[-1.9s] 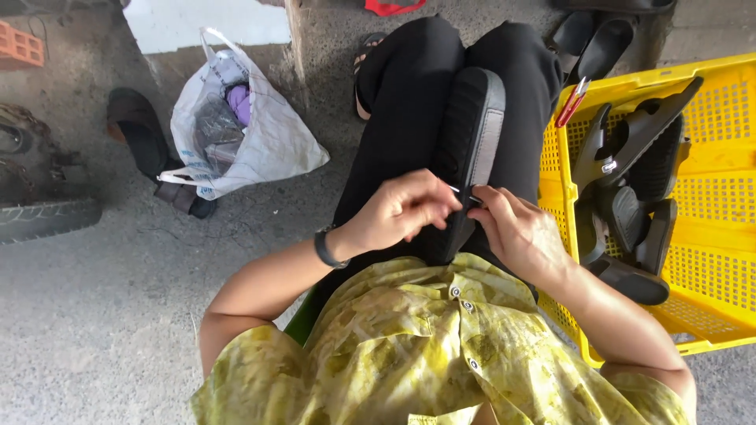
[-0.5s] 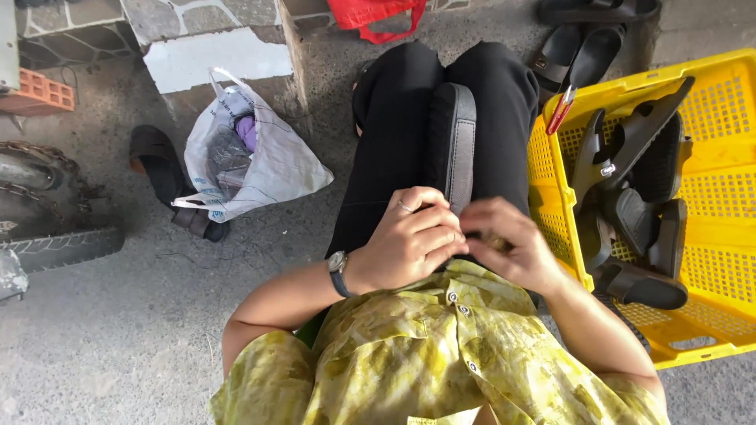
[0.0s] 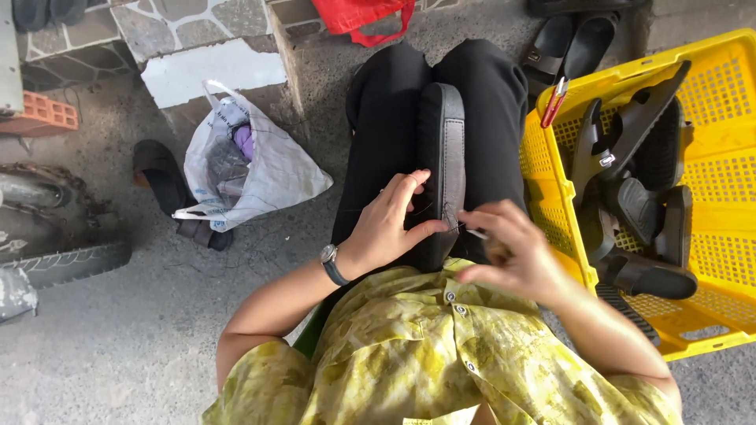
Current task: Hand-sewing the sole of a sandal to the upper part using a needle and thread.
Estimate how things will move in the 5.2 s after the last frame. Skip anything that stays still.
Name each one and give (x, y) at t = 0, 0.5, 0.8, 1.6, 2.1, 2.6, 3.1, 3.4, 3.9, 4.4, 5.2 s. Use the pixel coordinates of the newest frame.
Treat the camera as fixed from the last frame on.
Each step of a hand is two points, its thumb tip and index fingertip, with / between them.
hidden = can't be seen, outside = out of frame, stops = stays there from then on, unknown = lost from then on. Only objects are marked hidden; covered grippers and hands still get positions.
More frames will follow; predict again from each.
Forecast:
black slide sandal with grey strap: (442, 172) (445, 171) (440, 171) (436, 173) (436, 172) (435, 174) (439, 169) (433, 172) (439, 190) (433, 184) (419, 179)
wooden-handled sewing awl: (489, 243) (495, 234) (498, 229) (465, 206) (460, 201) (448, 199) (449, 190) (448, 193) (447, 197) (447, 201) (450, 236)
left hand: (448, 223)/(426, 170) (439, 222)/(416, 204) (397, 184)/(415, 197) (375, 163)/(370, 130) (434, 217)/(427, 152) (433, 218)/(428, 155) (436, 215)/(422, 157) (439, 218)/(430, 150) (435, 232)/(430, 164) (411, 214)/(417, 205) (432, 214)/(442, 211)
right hand: (460, 271)/(465, 214) (725, 211)/(721, 203) (478, 228)/(471, 216) (476, 213)/(457, 192) (478, 212)/(456, 192) (455, 210)/(445, 196) (460, 212)/(451, 186) (465, 211)/(442, 185) (447, 216)/(439, 200) (452, 214)/(452, 188) (477, 243)/(457, 226)

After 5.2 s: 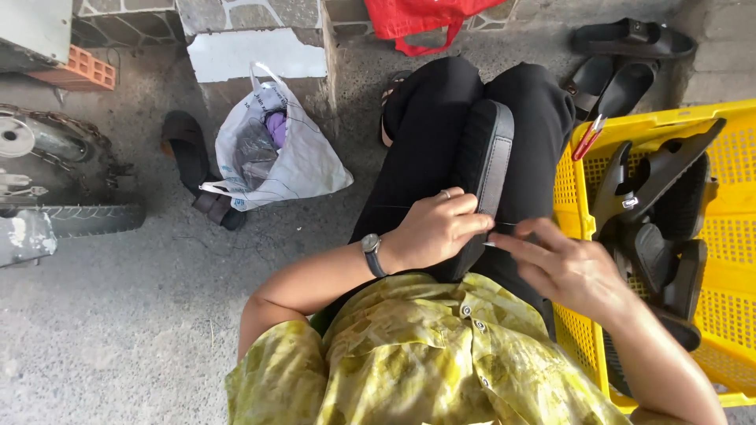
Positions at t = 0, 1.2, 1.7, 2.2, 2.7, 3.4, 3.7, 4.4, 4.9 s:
wooden-handled sewing awl: (496, 246) (539, 241) (504, 217) (504, 210) (490, 209) hidden hidden (490, 205) (506, 218)
left hand: (485, 220)/(496, 219) (475, 230)/(462, 202) (449, 174)/(452, 134) (476, 223)/(481, 161) (478, 229)/(487, 166) (483, 228)/(490, 159) (479, 233)/(488, 161) (482, 215)/(482, 186) (495, 215)/(497, 207)
right hand: (523, 257)/(505, 237) (511, 239)/(505, 227) (522, 228)/(505, 203) (531, 226)/(502, 202) (491, 218)/(491, 202) (520, 230)/(493, 200) (512, 226)/(489, 203) (512, 223)/(507, 202) (528, 243)/(517, 227)

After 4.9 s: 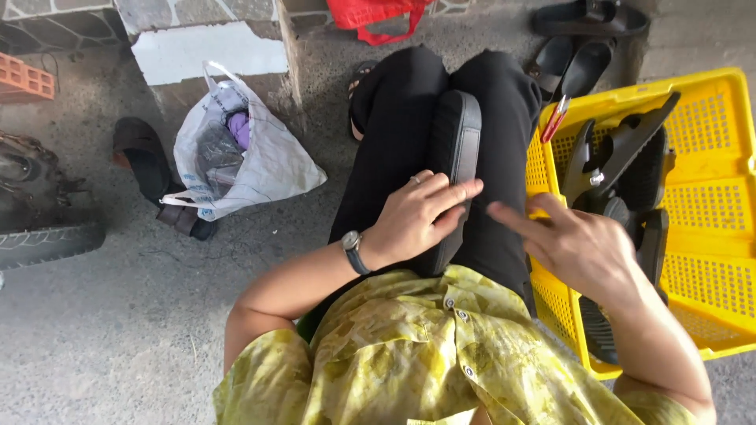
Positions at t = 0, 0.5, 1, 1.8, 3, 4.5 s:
wooden-handled sewing awl: (477, 213) (493, 224) (509, 235) (475, 196) (457, 192) (476, 212)
thin black sewing thread: hidden hidden (487, 203) (423, 185) hidden hidden
left hand: (467, 210)/(469, 203) (463, 226)/(453, 224) (420, 181)/(439, 200) (411, 158)/(415, 123) (450, 220)/(454, 151) (467, 216)/(459, 216)
right hand: (500, 236)/(489, 221) (575, 220)/(555, 214) (491, 230)/(482, 218) (499, 208)/(474, 186) (461, 204)/(457, 186) (490, 223)/(482, 212)

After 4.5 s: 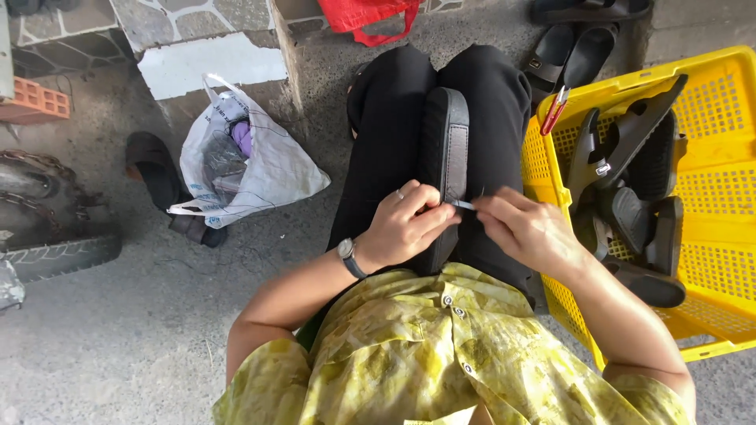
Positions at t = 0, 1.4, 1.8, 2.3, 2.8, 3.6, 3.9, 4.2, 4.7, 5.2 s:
wooden-handled sewing awl: (470, 207) (473, 186) (465, 186) (450, 175) (463, 183) (476, 199) (481, 193) (486, 187) (507, 192) (475, 185)
left hand: (459, 211)/(452, 212) (381, 134)/(382, 142) (443, 204)/(441, 143) (448, 211)/(446, 147) (437, 208)/(440, 208) (458, 196)/(457, 197) (455, 210)/(449, 208) (437, 205)/(415, 192) (436, 195)/(422, 170) (387, 140)/(388, 102)
right hand: (485, 217)/(476, 206) (487, 195)/(470, 175) (490, 197)/(465, 176) (468, 194)/(454, 177) (464, 197)/(466, 173) (489, 211)/(480, 199) (560, 198)/(545, 188) (477, 211)/(483, 168) (477, 200)/(475, 192) (487, 197)/(475, 172)

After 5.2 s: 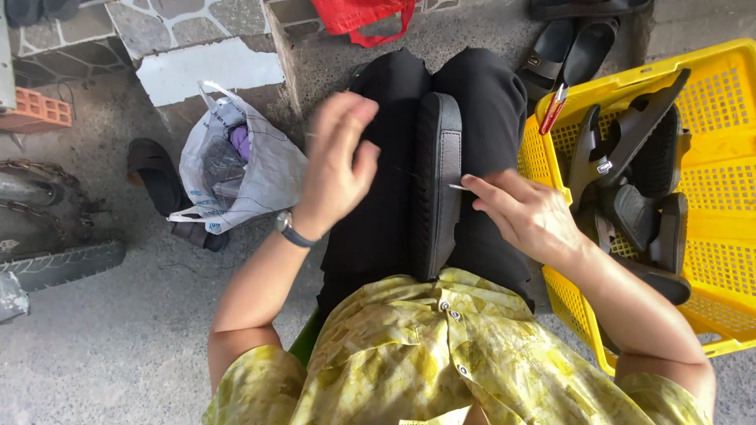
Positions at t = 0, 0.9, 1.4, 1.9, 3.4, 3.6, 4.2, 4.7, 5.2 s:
wooden-handled sewing awl: (465, 189) (450, 182) (439, 181) (448, 183) (458, 185) (456, 188) (452, 199) (454, 186) (477, 189)
thin black sewing thread: (399, 172) hidden hidden hidden (349, 195) (472, 207) (346, 197) (345, 198) hidden
left hand: (377, 145)/(376, 108) (436, 209)/(428, 142) (441, 217)/(428, 149) (411, 198)/(425, 196) (431, 203)/(427, 205) (425, 202)/(422, 210) (428, 204)/(420, 207) (427, 202)/(419, 207) (421, 194)/(400, 175)
right hand: (478, 201)/(466, 176) (466, 196)/(447, 173) (447, 198)/(443, 176) (452, 193)/(449, 173) (472, 199)/(466, 192) (535, 196)/(518, 195) (476, 206)/(466, 201) (468, 201)/(468, 197) (468, 219)/(484, 144)

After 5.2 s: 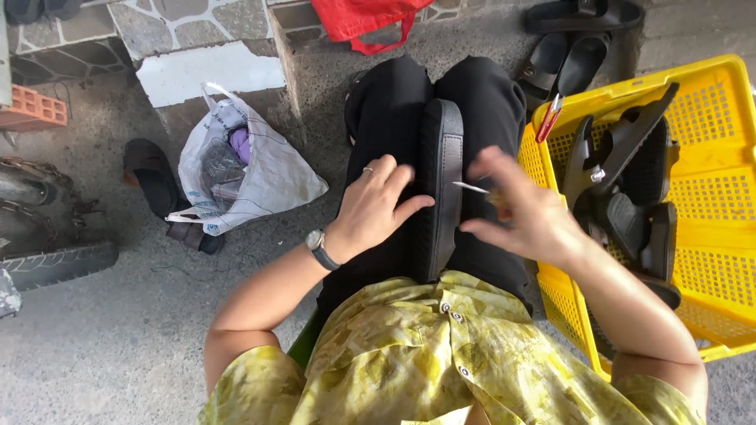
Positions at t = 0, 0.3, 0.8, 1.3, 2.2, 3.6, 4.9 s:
wooden-handled sewing awl: (488, 195) (496, 209) (486, 187) (460, 183) (457, 186) hidden (486, 192)
left hand: (431, 199)/(411, 180) (386, 146)/(419, 161) (406, 160)/(388, 165) (441, 208)/(434, 137) (443, 210)/(437, 143) (448, 196)/(470, 173) (439, 199)/(415, 194)
right hand: (478, 224)/(496, 151) (472, 212)/(470, 207) (468, 196)/(468, 182) (480, 197)/(457, 172) (491, 203)/(457, 179) (526, 214)/(495, 188) (477, 209)/(487, 159)

